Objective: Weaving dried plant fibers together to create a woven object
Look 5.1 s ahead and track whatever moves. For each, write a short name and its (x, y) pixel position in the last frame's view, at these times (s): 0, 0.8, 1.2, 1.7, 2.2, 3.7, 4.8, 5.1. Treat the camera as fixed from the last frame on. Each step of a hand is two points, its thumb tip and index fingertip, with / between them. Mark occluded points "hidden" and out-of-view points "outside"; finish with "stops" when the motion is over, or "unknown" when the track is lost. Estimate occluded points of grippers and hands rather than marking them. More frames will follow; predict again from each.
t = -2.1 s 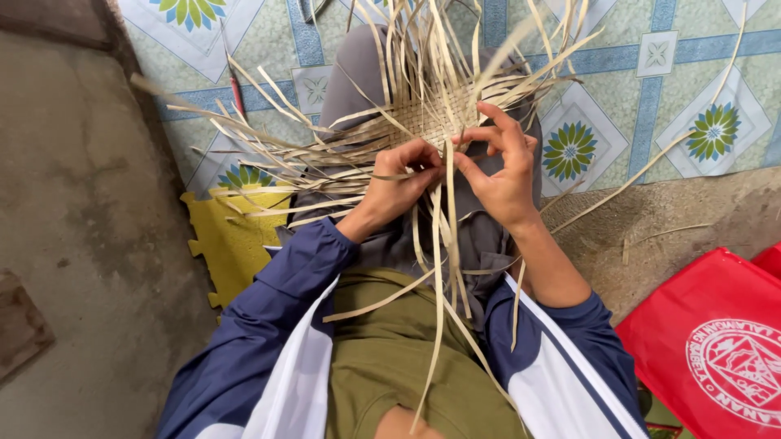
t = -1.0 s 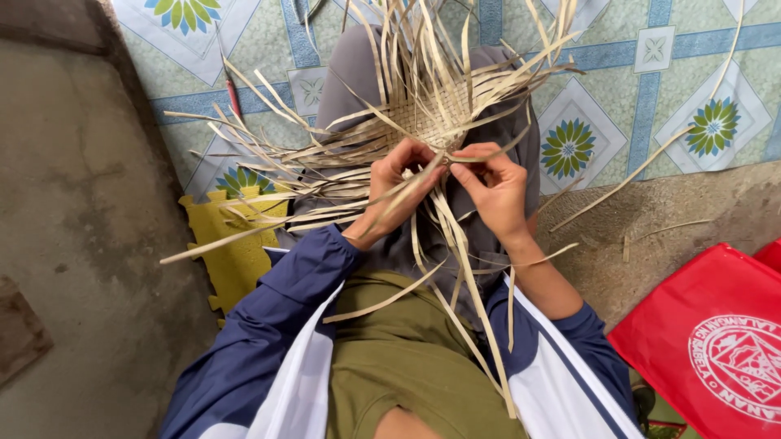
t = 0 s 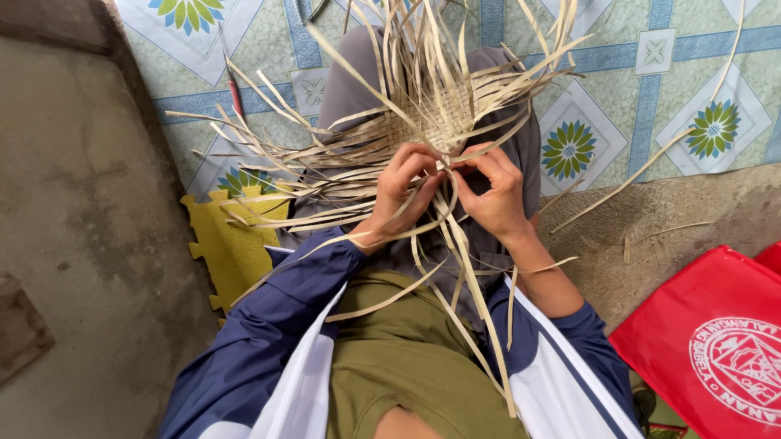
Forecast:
left hand: (445, 172)/(435, 176) (444, 171)/(446, 164) (437, 171)/(431, 173) (437, 163)/(429, 166) (447, 171)/(441, 161) (439, 165)/(436, 163) (444, 156)/(443, 149) (446, 155)/(445, 148)
right hand: (452, 170)/(453, 166) (456, 182)/(450, 175) (441, 159)/(445, 144) (439, 182)/(440, 178) (448, 160)/(443, 158) (441, 140)/(448, 138) (465, 160)/(470, 145) (463, 162)/(470, 150)

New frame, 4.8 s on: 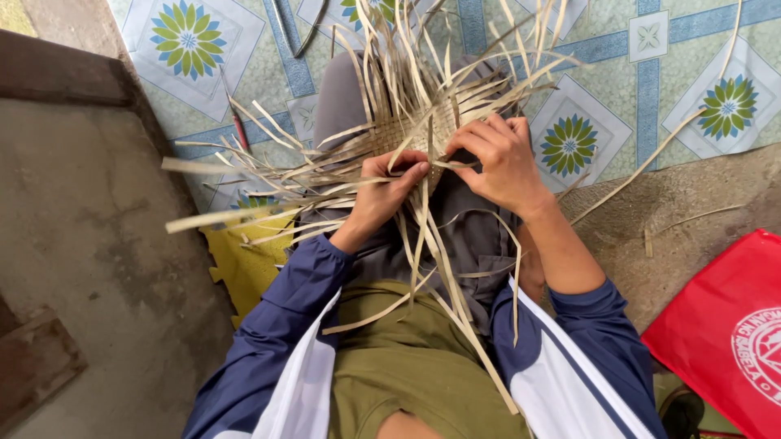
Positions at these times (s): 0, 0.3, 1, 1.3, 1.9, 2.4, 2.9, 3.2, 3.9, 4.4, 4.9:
partly woven dried-fiber piece with loose strips: (421, 132) (418, 133) (418, 132) (417, 132) (416, 132) (416, 132) (409, 139) (400, 144) (411, 135) (419, 133) (420, 132)
left hand: (430, 165)/(428, 158) (431, 164)/(430, 157) (427, 180)/(430, 163) (427, 177)/(428, 163) (429, 173)/(428, 161) (421, 166)/(401, 123) (337, 130)/(344, 121) (379, 203)/(359, 138) (423, 169)/(425, 165) (446, 166)/(437, 161) (440, 169)/(431, 158)
right hand: (451, 167)/(452, 152) (448, 168)/(451, 157) (440, 181)/(442, 153) (432, 190)/(432, 184) (434, 195)/(432, 190) (443, 176)/(436, 166) (430, 200)/(420, 185) (435, 188)/(411, 153) (432, 169)/(429, 136) (440, 161)/(439, 145) (439, 166)/(439, 159)

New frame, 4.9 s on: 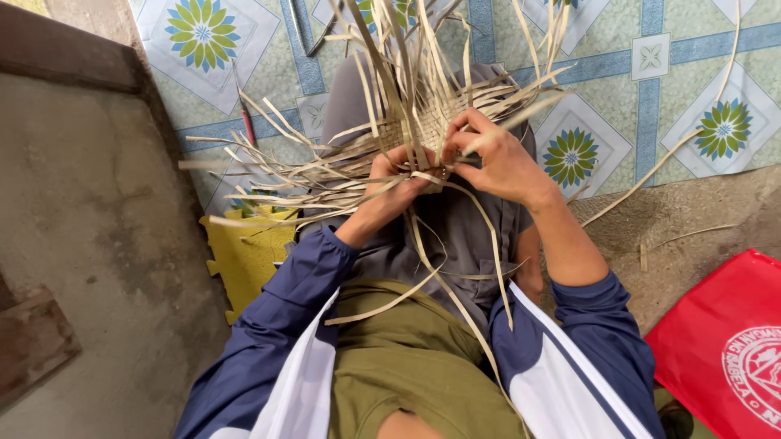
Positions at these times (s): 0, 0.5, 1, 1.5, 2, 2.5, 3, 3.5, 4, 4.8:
left hand: (448, 172)/(439, 160) (435, 172)/(429, 155) (441, 172)/(434, 155) (450, 177)/(445, 166) (426, 178)/(423, 168) (426, 185)/(433, 167) (420, 178)/(423, 166) (444, 186)/(441, 173) (451, 183)/(446, 176) (444, 176)/(438, 161)
right hand: (446, 169)/(447, 162) (439, 172)/(450, 161) (446, 177)/(451, 170) (455, 221)/(471, 220) (613, 220)/(592, 235) (445, 175)/(454, 145) (433, 181)/(440, 168) (443, 181)/(440, 178) (456, 211)/(437, 209) (502, 221)/(482, 232)

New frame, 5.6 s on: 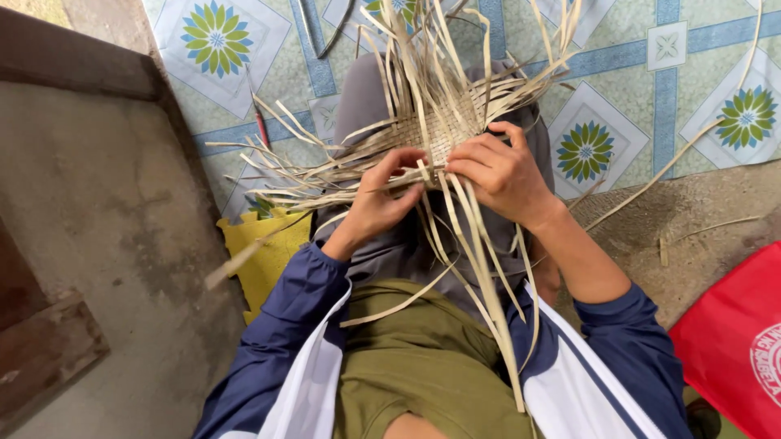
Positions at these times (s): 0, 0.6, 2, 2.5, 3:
left hand: (427, 186)/(420, 148) (459, 164)/(453, 153) (452, 187)/(447, 166) (445, 187)/(452, 166) (457, 147)/(441, 165)
right hand: (450, 169)/(450, 165) (450, 145)/(467, 141) (485, 170)/(486, 163) (471, 174)/(470, 169) (539, 203)/(504, 200)

